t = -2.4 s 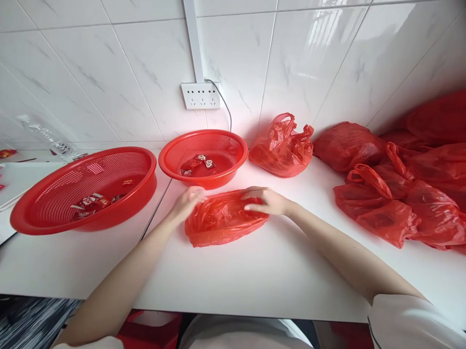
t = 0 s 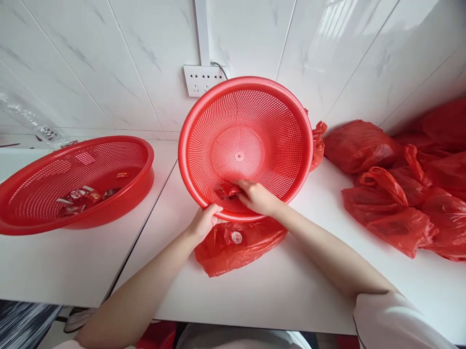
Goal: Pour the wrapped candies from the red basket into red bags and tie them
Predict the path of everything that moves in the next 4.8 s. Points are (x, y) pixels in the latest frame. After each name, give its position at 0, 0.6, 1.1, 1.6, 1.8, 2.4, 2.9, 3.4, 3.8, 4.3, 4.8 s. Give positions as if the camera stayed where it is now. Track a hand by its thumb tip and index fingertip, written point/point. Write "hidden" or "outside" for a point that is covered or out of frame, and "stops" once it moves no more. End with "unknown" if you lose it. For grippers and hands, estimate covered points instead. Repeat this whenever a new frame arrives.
red plastic colander basket: (245, 149) (224, 143) (225, 143) (223, 143) (223, 143) (242, 141) (223, 131) (241, 133) (234, 130) (222, 119) (247, 127)
red, yellow and white snack packet: (233, 190) (238, 174) (243, 170) (240, 174) (240, 212) (250, 236) stops
dark red wrapped candy: hidden hidden hidden hidden (231, 183) (237, 185) (240, 196) (232, 239) stops
dark red wrapped candy: hidden hidden hidden hidden hidden hidden (230, 178) (232, 182) (235, 189) (242, 200) (256, 232)
dark red wrapped candy: hidden hidden hidden hidden hidden hidden (215, 182) (215, 182) (215, 182) (215, 182) (240, 187)
left hand: (224, 207)/(231, 202) (215, 199)/(223, 193) (214, 199)/(222, 195) (213, 199)/(222, 193) (213, 198)/(223, 195) (221, 205)/(232, 201) (213, 199)/(222, 193) (223, 207)/(230, 200) (217, 202)/(226, 196) (210, 199)/(221, 194) (219, 205)/(223, 204)
right hand: (237, 195)/(229, 185) (241, 180)/(237, 179) (247, 168)/(248, 187) (241, 188)/(244, 195) (255, 220)/(255, 219) (240, 200)/(231, 193) (242, 192)/(235, 187) (232, 202)/(224, 186) (236, 195)/(227, 184) (242, 198)/(235, 190) (244, 192)/(237, 186)

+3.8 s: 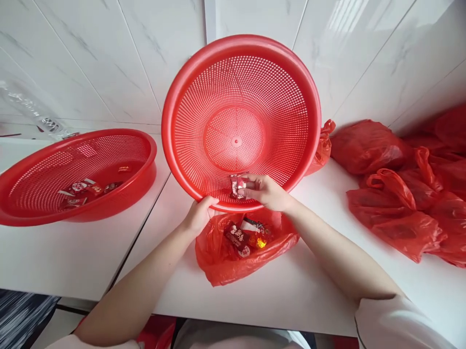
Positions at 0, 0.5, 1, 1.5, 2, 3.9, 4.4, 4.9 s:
red plastic colander basket: (241, 124) (229, 112) (255, 122) (250, 122) (233, 124) hidden (45, 203) (42, 197)
red plastic colander basket: (79, 177) (79, 177) (79, 177) (79, 177) (79, 177) hidden (215, 146) (215, 146)
dark red wrapped candy: (239, 186) (247, 198) (260, 231) (260, 231) (260, 231) hidden hidden hidden
dark red wrapped candy: (218, 178) (218, 178) (243, 184) (245, 195) (245, 243) hidden hidden hidden
left hand: (220, 199)/(229, 193) (213, 196)/(224, 191) (222, 202)/(226, 201) (218, 200)/(219, 202) (211, 194)/(220, 195) unknown
right hand: (240, 193)/(230, 181) (246, 195)/(239, 187) (248, 190)/(240, 183) (246, 191)/(236, 190) (260, 190)/(260, 192) (198, 213)/(187, 215) (132, 206)/(126, 212) (149, 196)/(129, 173)

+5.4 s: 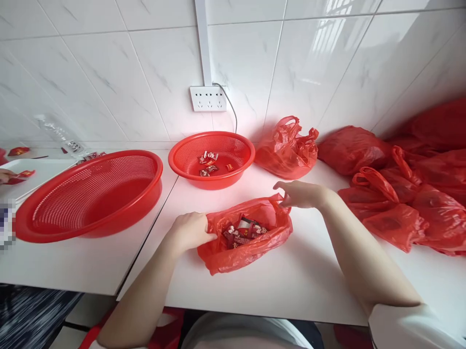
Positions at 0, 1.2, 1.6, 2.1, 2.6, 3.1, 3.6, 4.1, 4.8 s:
red plastic bag: (245, 236) (240, 212) (242, 203) (236, 196) (237, 182) (248, 192) (252, 193) (250, 194) (250, 181)
left hand: (214, 236)/(201, 239) (256, 171)/(248, 180) (236, 145)/(244, 166) (222, 138)/(243, 149) (223, 139)/(235, 156) (246, 182)/(253, 158) (240, 165)/(247, 158) (230, 159)/(230, 168) (184, 130)/(182, 162)
right hand: (280, 204)/(274, 189) (254, 158)/(232, 147) (251, 163)/(242, 135) (256, 153)/(260, 116) (255, 190)/(247, 181) (247, 163)/(237, 153) (255, 151)/(248, 154) (257, 148)/(252, 157) (300, 125)/(288, 159)

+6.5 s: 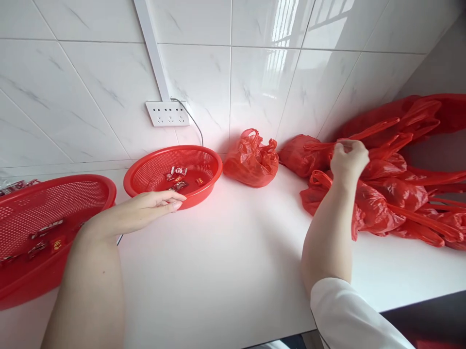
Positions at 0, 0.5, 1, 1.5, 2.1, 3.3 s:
red plastic bag: (319, 165) (344, 159) stops
red plastic bag stuffed with spare bags: (251, 160) (260, 166) (256, 179) (247, 212) (248, 167) (248, 167)
red plastic bag: hidden hidden hidden (232, 177) (199, 188) (189, 233)
left hand: (177, 206)/(183, 198) (180, 211)/(188, 203) (201, 201)/(206, 191) (233, 223)/(229, 212) (180, 172)/(203, 166) (175, 223)/(181, 222)
right hand: (338, 144)/(330, 140) (262, 180)/(262, 176) (248, 177)/(249, 179) (244, 155)/(249, 154) (236, 219)/(235, 215) (203, 220)/(194, 225)

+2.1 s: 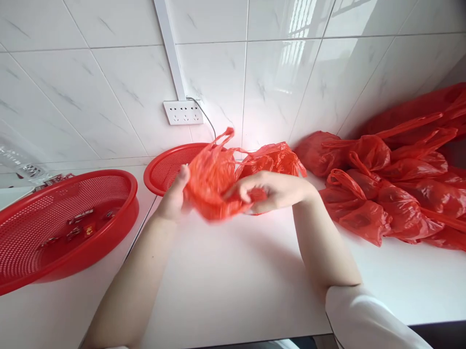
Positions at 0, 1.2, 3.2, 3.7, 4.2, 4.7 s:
red plastic bag: (215, 182) (199, 227) (233, 206) (239, 223) (219, 225) (212, 236)
left hand: (198, 166)/(218, 161) (191, 215)/(196, 214) unknown
right hand: (251, 213)/(250, 209) (217, 214)/(208, 218) (303, 146)/(289, 172) (229, 238)/(224, 237) (255, 221)/(251, 225) (249, 236)/(241, 229)

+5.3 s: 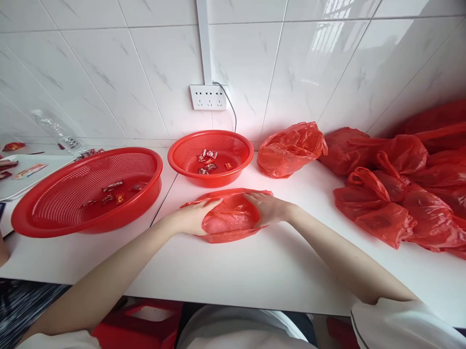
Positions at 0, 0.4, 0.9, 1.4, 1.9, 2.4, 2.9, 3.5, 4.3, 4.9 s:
red plastic colander basket: (210, 158) (210, 158) (209, 154) (213, 146) (236, 143) (229, 145) (223, 148) (215, 147) (208, 141) (216, 137)
red plastic bag: (229, 215) (229, 213) (236, 204) stops
red and white wrapped candy: hidden hidden (210, 147) (210, 147) (225, 175) (236, 170) (238, 170) (231, 196) (232, 199) (236, 201)
left hand: (212, 233)/(221, 200) (212, 219)/(217, 203) (204, 179)/(213, 185) (212, 194)/(213, 191) (223, 200)/(225, 193) (219, 198)/(222, 195) (217, 196)/(220, 189) (213, 193)/(219, 187) (211, 191)/(215, 188) (215, 193)/(217, 187)
right hand: (254, 228)/(240, 195) (259, 219)/(242, 198) (254, 179)/(243, 172) (257, 177)/(252, 178) (232, 188)/(226, 169) (234, 180)/(234, 177) (237, 179)/(238, 170) (240, 200)/(228, 202) (238, 201)/(232, 207) (235, 185)/(229, 185)

